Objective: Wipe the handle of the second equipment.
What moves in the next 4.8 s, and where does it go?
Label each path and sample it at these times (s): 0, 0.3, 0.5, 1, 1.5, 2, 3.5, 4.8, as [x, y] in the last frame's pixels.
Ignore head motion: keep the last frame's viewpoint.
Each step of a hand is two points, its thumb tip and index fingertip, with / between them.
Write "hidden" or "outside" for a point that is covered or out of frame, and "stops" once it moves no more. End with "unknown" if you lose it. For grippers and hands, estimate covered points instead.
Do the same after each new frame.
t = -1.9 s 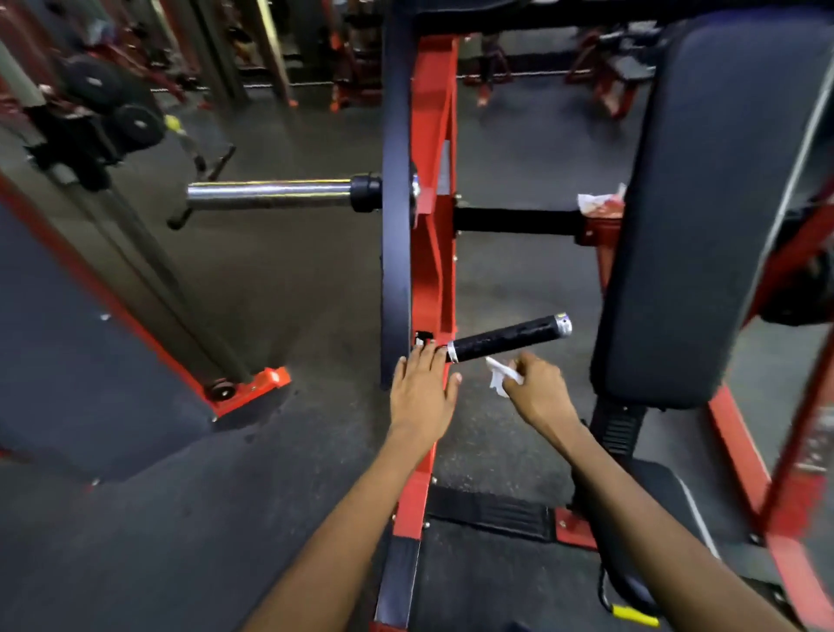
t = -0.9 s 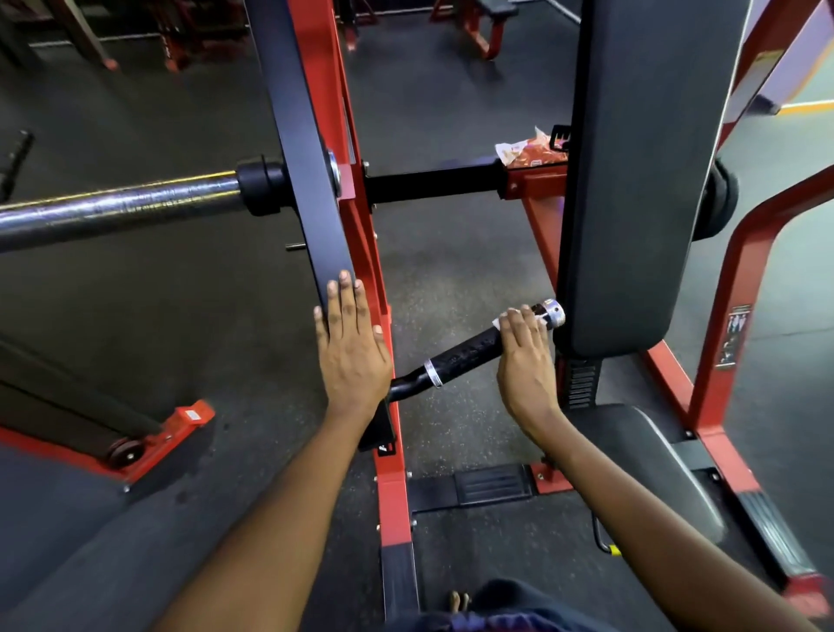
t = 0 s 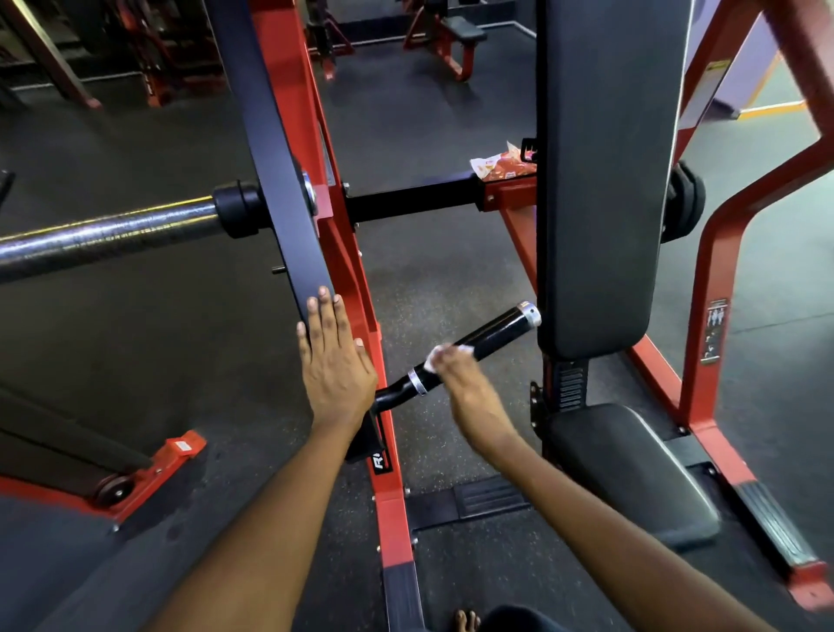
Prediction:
white cleaning wipe: [443, 356] [542, 345] [516, 342] [508, 362] [432, 369] hidden [531, 301] [443, 356]
right hand: [468, 388]/[436, 354] [548, 360]/[541, 338] [510, 338]/[503, 330] [516, 376]/[501, 362] [440, 395]/[422, 365] [462, 324]/[466, 324] [542, 326]/[531, 300] [471, 406]/[439, 348]

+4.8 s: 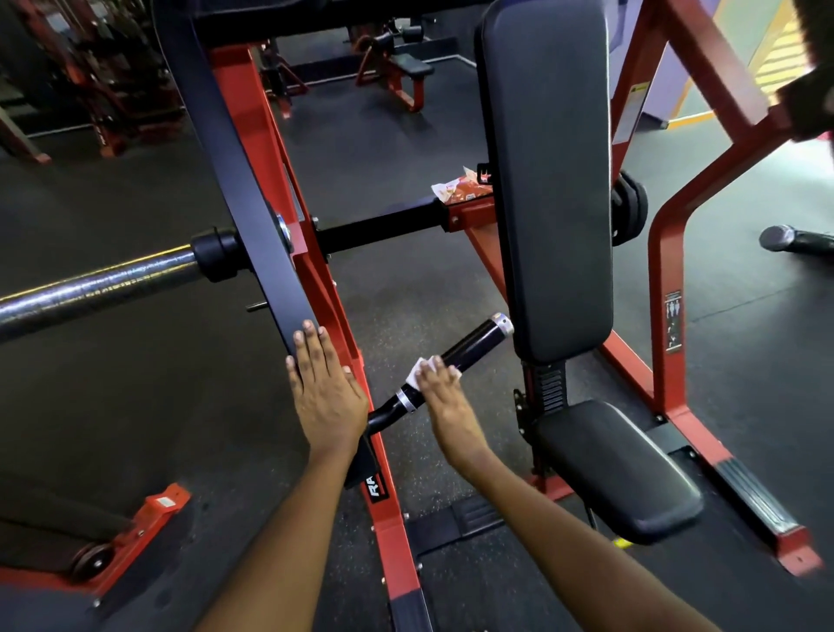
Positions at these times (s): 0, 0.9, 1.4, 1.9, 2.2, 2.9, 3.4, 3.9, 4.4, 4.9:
white cleaning wipe: [427, 373] [589, 431] outside outside outside outside outside [833, 221] [775, 228] [818, 232]
left hand: [337, 369]/[310, 331] [486, 408]/[465, 375] [763, 478]/[730, 429] [832, 371]/[798, 337] [816, 278]/[798, 254] outside outside stops
right hand: [459, 417]/[422, 365] [595, 444]/[602, 446] outside outside outside outside outside outside/[833, 223] [797, 241]/[774, 233] [824, 250]/[822, 230]

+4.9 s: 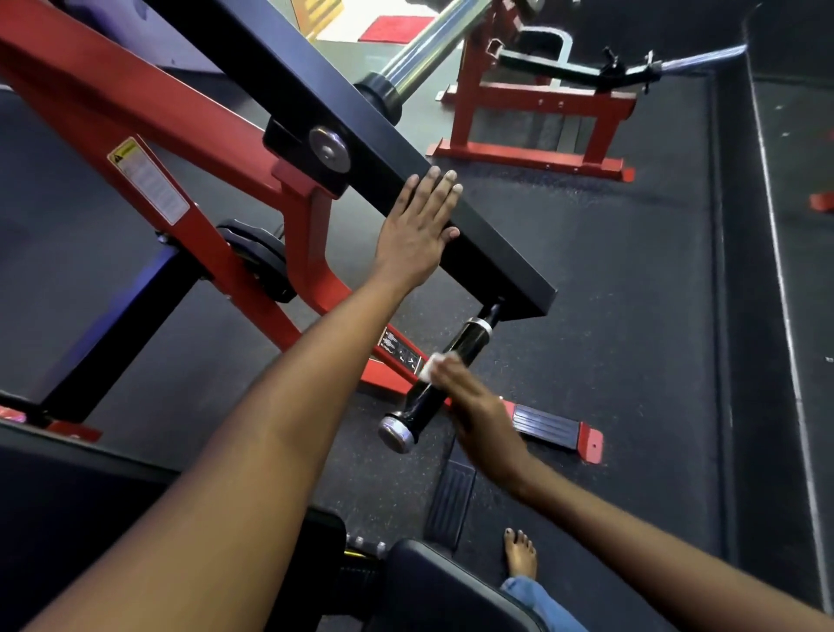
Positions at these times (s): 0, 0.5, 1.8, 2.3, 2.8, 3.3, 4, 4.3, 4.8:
white cleaning wipe: [433, 367] [470, 329] [486, 331] [453, 371] [416, 414] [406, 391] [417, 418] [422, 430] [433, 434]
left hand: [456, 220]/[453, 177] [455, 220]/[453, 176] [454, 223]/[453, 178] [434, 220]/[441, 181] [437, 222]/[442, 182] [439, 225]/[441, 186] [437, 225]/[442, 186] [437, 225]/[443, 185] [445, 227]/[439, 185]
right hand: [454, 393]/[434, 362] [494, 360]/[477, 322] [506, 344]/[486, 337] [401, 386]/[401, 390] [456, 414]/[422, 410] [436, 412]/[400, 389] [394, 393]/[392, 403] [451, 451]/[421, 437] [442, 430]/[426, 420]

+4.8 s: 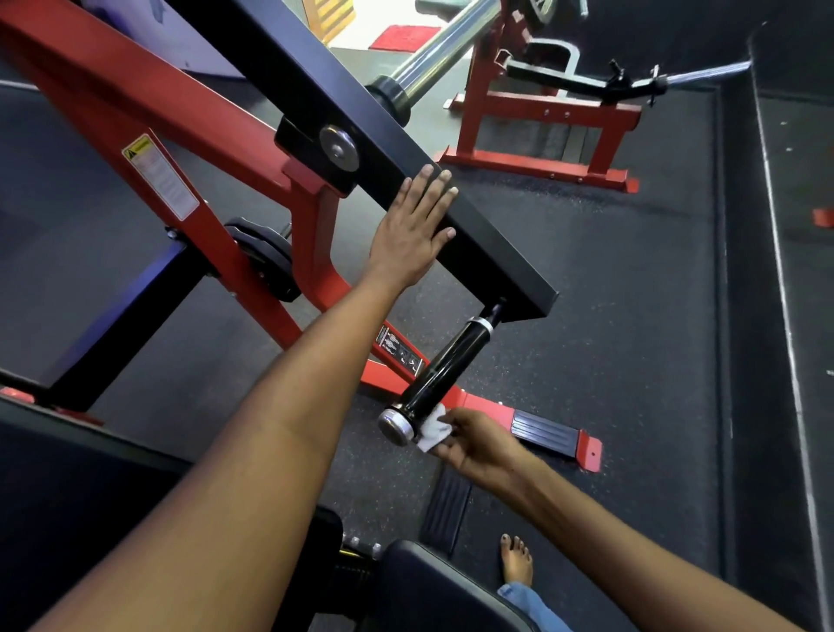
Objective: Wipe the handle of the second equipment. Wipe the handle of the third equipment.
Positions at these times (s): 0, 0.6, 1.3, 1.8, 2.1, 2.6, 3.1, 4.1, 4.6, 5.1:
white cleaning wipe: [433, 429] [480, 333] [481, 365] [435, 435] [439, 343] [560, 350] [794, 424] outside [705, 52] outside
left hand: [449, 227]/[445, 186] [454, 228]/[445, 189] [458, 232]/[447, 186] [457, 232]/[445, 186] [458, 232]/[446, 185] [490, 269]/[469, 239] [661, 431]/[623, 376] [809, 228]/[758, 211] [672, 72]/[637, 75] [563, 13]/[538, 19]
right hand: [442, 426]/[426, 415] [484, 348]/[474, 324] [484, 375]/[472, 358] [439, 424]/[427, 424] [455, 356]/[437, 342] [581, 360]/[569, 349] [811, 431]/[814, 432] outside [714, 38]/[713, 52] outside

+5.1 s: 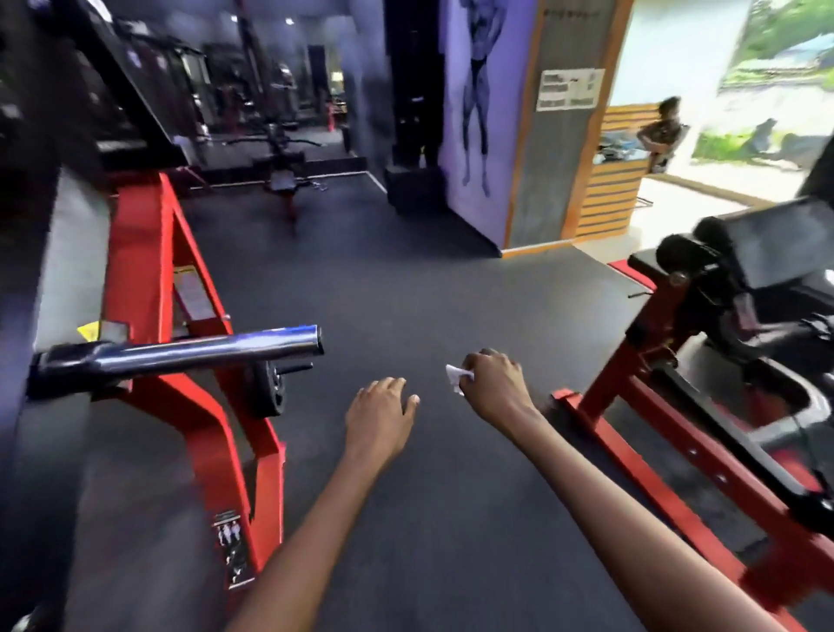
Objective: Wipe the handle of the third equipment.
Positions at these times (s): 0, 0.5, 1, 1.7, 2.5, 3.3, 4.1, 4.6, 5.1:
white cleaning wipe: [457, 378] [441, 264] [377, 214] [281, 188] [135, 191] outside outside outside outside
left hand: [413, 394]/[399, 377] [414, 272]/[402, 273] [364, 219]/[355, 225] [270, 193]/[261, 198] [137, 196]/[130, 203] outside outside outside outside
right hand: [468, 371]/[469, 373] [446, 257]/[448, 263] [383, 209]/[381, 211] [285, 182]/[282, 186] [138, 187]/[136, 190] outside outside outside outside

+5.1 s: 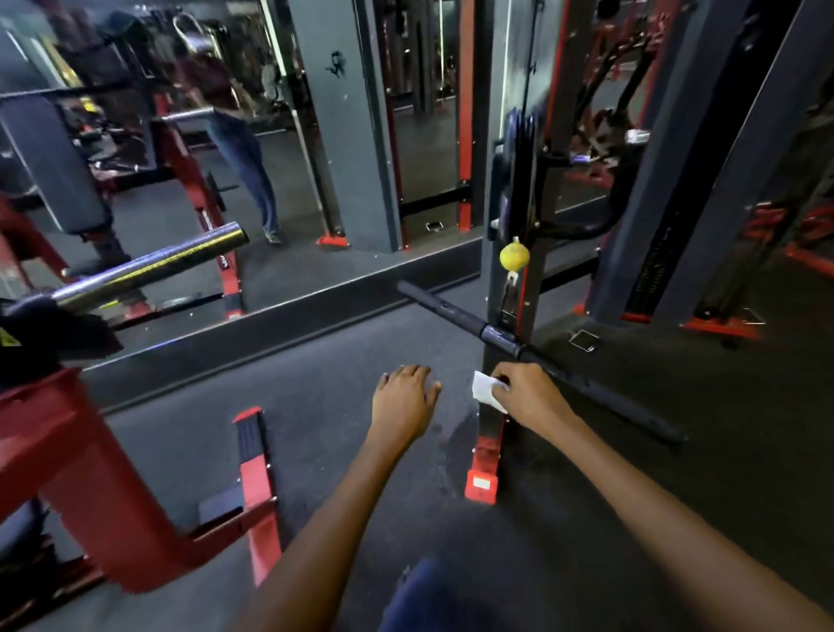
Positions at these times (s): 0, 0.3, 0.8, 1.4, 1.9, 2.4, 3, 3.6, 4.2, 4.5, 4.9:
white cleaning wipe: [489, 391] [454, 326] [428, 272] [470, 312] [486, 326] [499, 327] [500, 318] [480, 332] [432, 328] [464, 324] [424, 326]
black straight cable bar: [502, 341] [502, 341] [516, 351] [533, 359] [532, 350] [538, 351] [541, 350] [528, 344] stops
left hand: [436, 379]/[425, 366] [401, 306]/[394, 290] [405, 286]/[415, 280] [407, 300]/[418, 300] [405, 296]/[415, 301] [416, 302]/[426, 301] [417, 324]/[432, 311] [411, 318]/[425, 309] stops
right hand: [500, 385]/[497, 385] [463, 322]/[461, 320] [436, 277]/[431, 271] [469, 323]/[476, 314] [488, 346]/[491, 327] [497, 345]/[505, 331] [493, 336]/[499, 323] [465, 355]/[474, 335] [435, 342]/[430, 326] [480, 328]/[467, 313] [422, 332]/[428, 317]

